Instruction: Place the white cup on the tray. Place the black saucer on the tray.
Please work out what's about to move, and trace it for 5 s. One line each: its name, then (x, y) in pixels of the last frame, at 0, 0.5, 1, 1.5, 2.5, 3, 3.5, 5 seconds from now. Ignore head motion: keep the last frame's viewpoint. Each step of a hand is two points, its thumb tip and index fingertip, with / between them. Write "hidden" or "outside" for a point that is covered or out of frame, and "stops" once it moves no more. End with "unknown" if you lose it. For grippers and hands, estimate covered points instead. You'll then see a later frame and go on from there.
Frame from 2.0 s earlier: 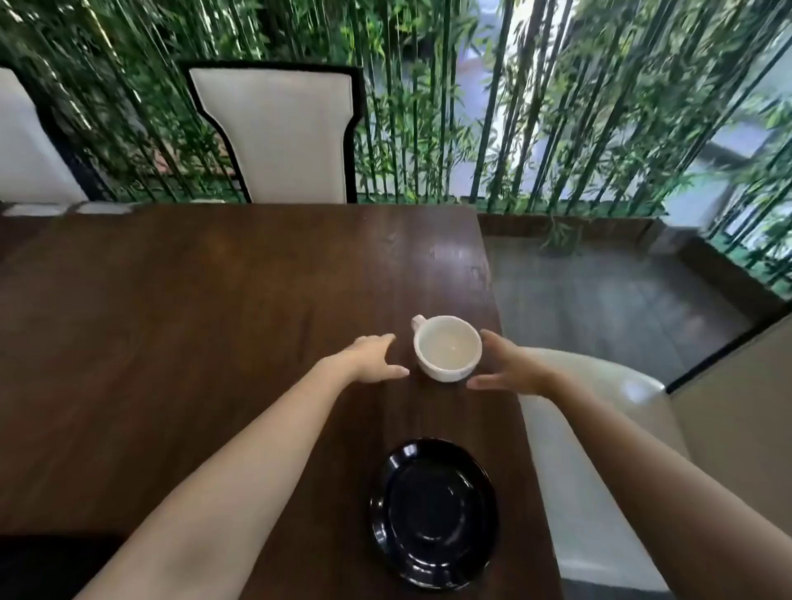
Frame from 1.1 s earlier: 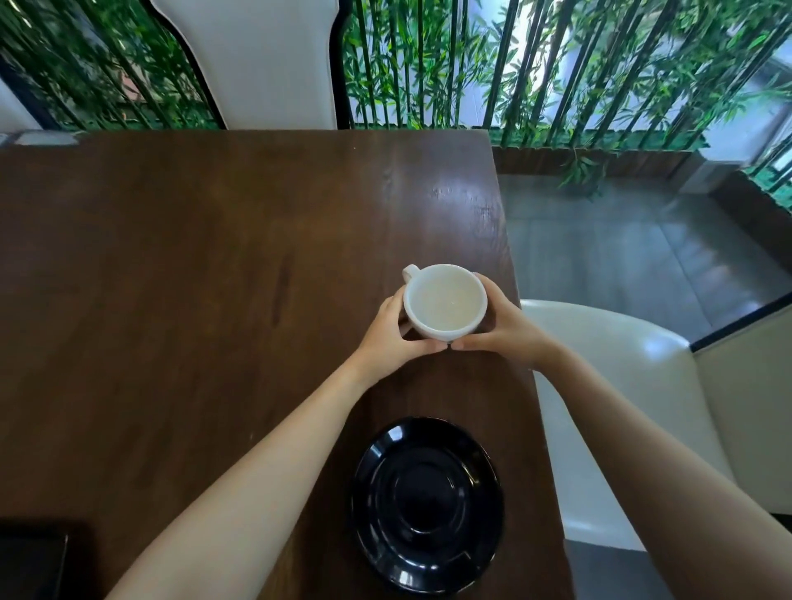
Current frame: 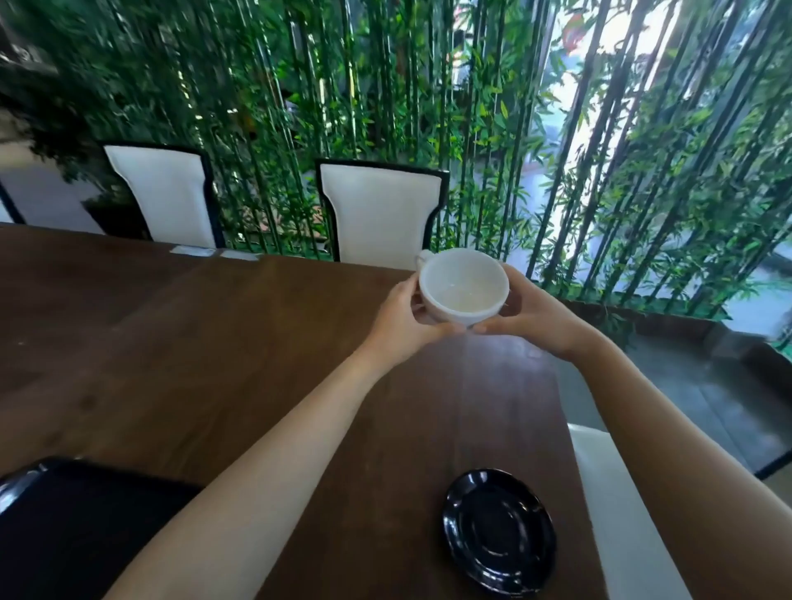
white cup: (463, 287) (247, 298) (2, 443) (4, 511) (42, 500) stops
left hand: (464, 328)/(440, 271) (250, 356)/(223, 283) (9, 505)/outside (23, 545)/outside (65, 525)/outside (22, 562)/outside outside (475, 447)/(473, 411)
right hand: (476, 337)/(472, 267) (243, 364)/(262, 268) (18, 502)/(22, 399) (19, 556)/(18, 483) (70, 525)/(63, 472) (82, 514)/(85, 465) (113, 466)/(132, 414) (545, 468)/(539, 428)

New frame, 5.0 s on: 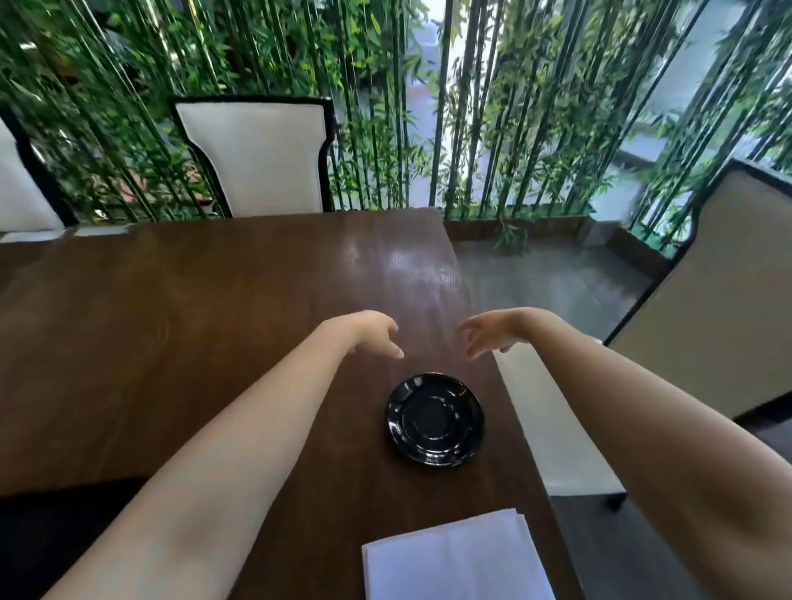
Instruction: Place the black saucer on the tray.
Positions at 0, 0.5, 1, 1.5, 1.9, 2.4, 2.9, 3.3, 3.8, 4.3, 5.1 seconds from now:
black saucer: (434, 419) (434, 419) (436, 418) (432, 417) (401, 386) (270, 359) outside outside (37, 592) (81, 567) (75, 578)
left hand: (403, 355)/(396, 326) (405, 406)/(392, 367) (404, 416)/(395, 392) (390, 418)/(393, 393) (354, 398)/(365, 368) (216, 381)/(221, 337) outside outside outside outside/(22, 573) (2, 593)/(16, 540)
right hand: (464, 356)/(455, 326) (465, 403)/(463, 372) (467, 423)/(454, 383) (470, 417)/(444, 382) (448, 378)/(414, 344) (336, 337)/(289, 305) (115, 415)/(23, 402) (33, 518)/outside (116, 526)/(74, 505) (147, 506)/(112, 485) (140, 523)/(124, 485)

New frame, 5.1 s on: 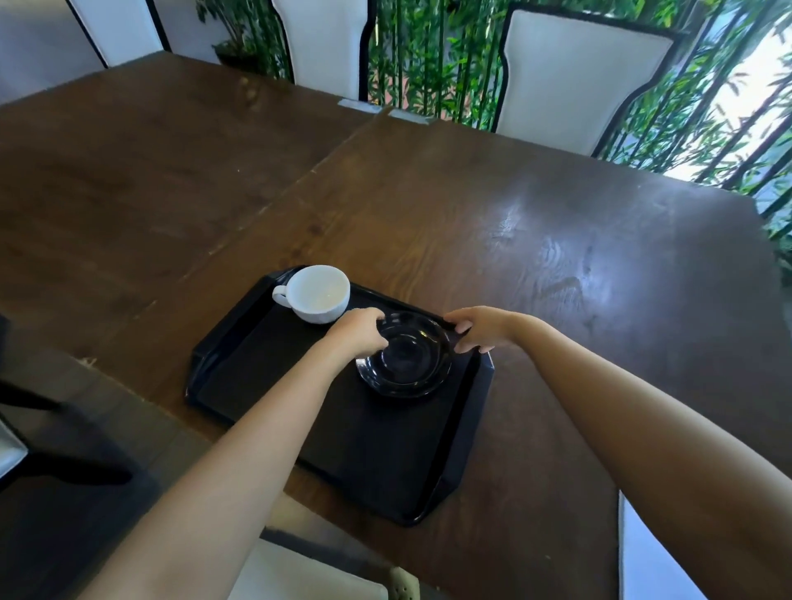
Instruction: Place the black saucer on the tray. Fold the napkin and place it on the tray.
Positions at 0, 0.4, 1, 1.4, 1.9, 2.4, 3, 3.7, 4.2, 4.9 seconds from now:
white napkin: (650, 559) (650, 559) (650, 559) (650, 559) outside outside outside outside outside outside
left hand: (382, 341)/(383, 314) (466, 323)/(460, 297) (669, 426)/(638, 382) (730, 519)/(693, 466) (651, 493)/(645, 474) (669, 467)/(668, 466) (692, 489)/(692, 489) outside/(656, 594) outside/(658, 590) (677, 549)/(654, 494)
right hand: (460, 348)/(442, 316) (529, 354)/(510, 319) (737, 455)/(698, 401) outside/(765, 497) (782, 548)/(764, 511) outside/(791, 503) outside outside outside (715, 566)/(715, 516)

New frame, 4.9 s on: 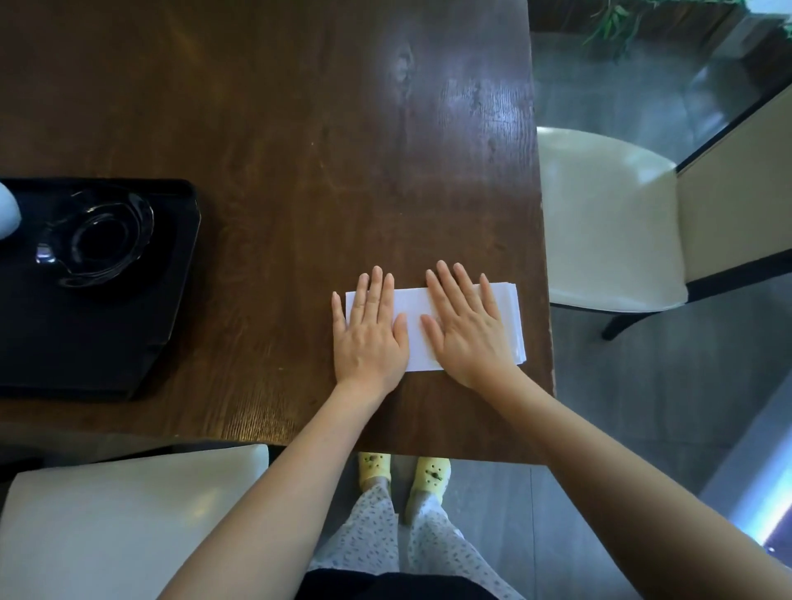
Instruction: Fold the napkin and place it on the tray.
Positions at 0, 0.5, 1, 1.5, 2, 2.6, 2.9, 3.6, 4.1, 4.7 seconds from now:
white napkin: (421, 327) (429, 328) (427, 323) (419, 321) (416, 290) (420, 315) (418, 316) (416, 309) (418, 317) (426, 317)
left hand: (401, 314)/(384, 276) (394, 312)/(376, 277) (364, 320)/(362, 320) (363, 259)/(375, 253) (391, 213)/(401, 205) (400, 339)/(402, 332) (405, 360)/(401, 351) (409, 306)/(394, 272) (396, 302)/(366, 262) (396, 284)/(387, 284)
right hand: (426, 314)/(434, 273) (460, 315)/(473, 274) (464, 316)/(484, 275) (444, 327)/(483, 291) (447, 206)/(434, 206) (466, 328)/(455, 322) (457, 352)/(458, 340) (420, 305)/(425, 265) (433, 316)/(442, 269) (431, 317)/(446, 267)

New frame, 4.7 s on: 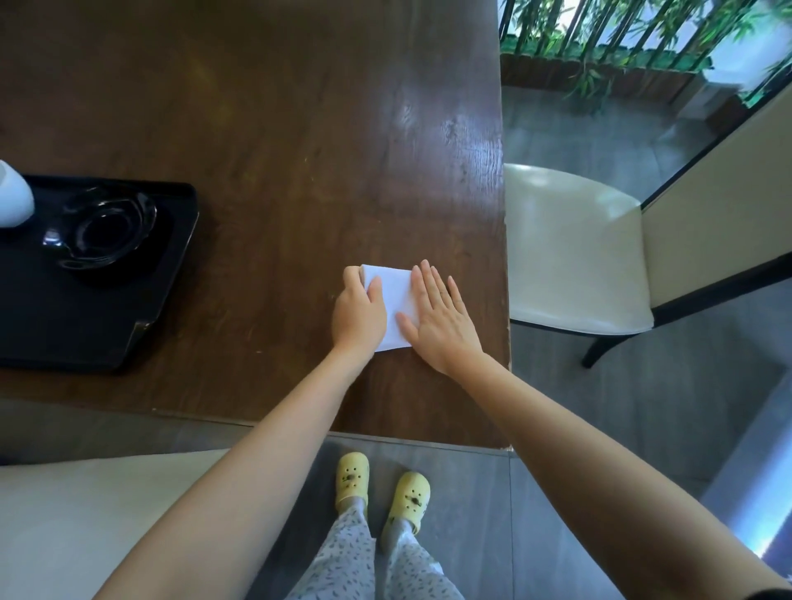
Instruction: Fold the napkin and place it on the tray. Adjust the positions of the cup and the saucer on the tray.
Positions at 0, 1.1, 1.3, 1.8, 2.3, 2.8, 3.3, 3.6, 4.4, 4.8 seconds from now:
white napkin: (395, 307) (377, 171) (324, 109) outside outside outside (15, 302) (10, 306) stops
left hand: (369, 276)/(362, 278) (327, 134)/(332, 145) (253, 65)/(270, 85) outside outside outside outside outside outside outside
right hand: (401, 309)/(417, 267) (418, 133)/(432, 182) (368, 59)/(390, 118) outside/(11, 53) outside (3, 292)/(28, 300) (3, 337)/(28, 296) (3, 337)/(26, 295) outside/(29, 320) (2, 343)/(30, 314)

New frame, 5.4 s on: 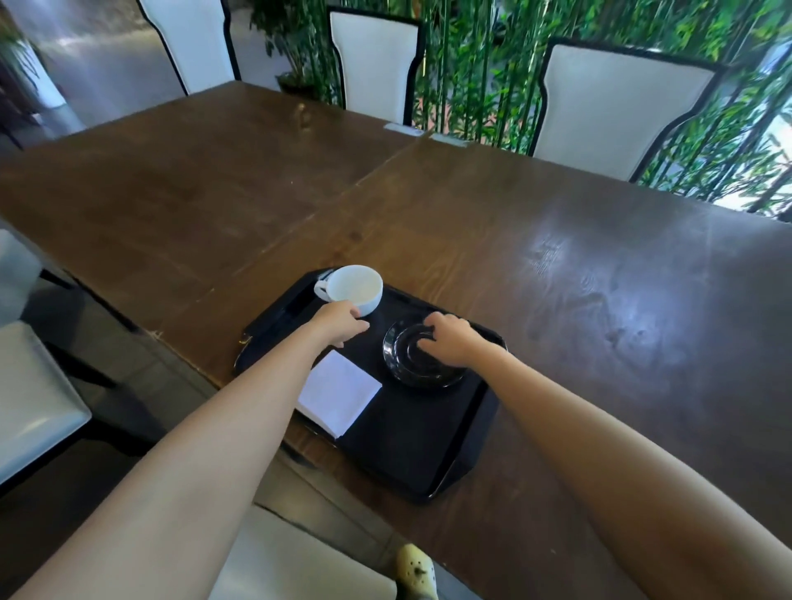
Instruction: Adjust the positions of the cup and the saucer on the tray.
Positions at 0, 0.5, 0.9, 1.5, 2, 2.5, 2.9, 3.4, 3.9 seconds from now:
black saucer: (421, 354) (427, 343) (425, 339) (412, 337) (412, 337) (412, 337) (412, 337) (421, 342) (427, 354)
left hand: (366, 322)/(362, 317) (378, 349)/(390, 340) (382, 327)/(388, 315) (305, 294)/(307, 297) (328, 291)/(330, 295) (330, 295)/(331, 297) (365, 346)/(355, 330) (391, 367)/(391, 345) (391, 362)/(381, 349)
right hand: (417, 341)/(428, 321) (472, 343)/(461, 321) (459, 361)/(464, 343) (420, 306)/(433, 287) (366, 310)/(373, 281) (372, 314)/(391, 278) (404, 362)/(453, 315) (414, 380)/(459, 325) (431, 366)/(459, 324)

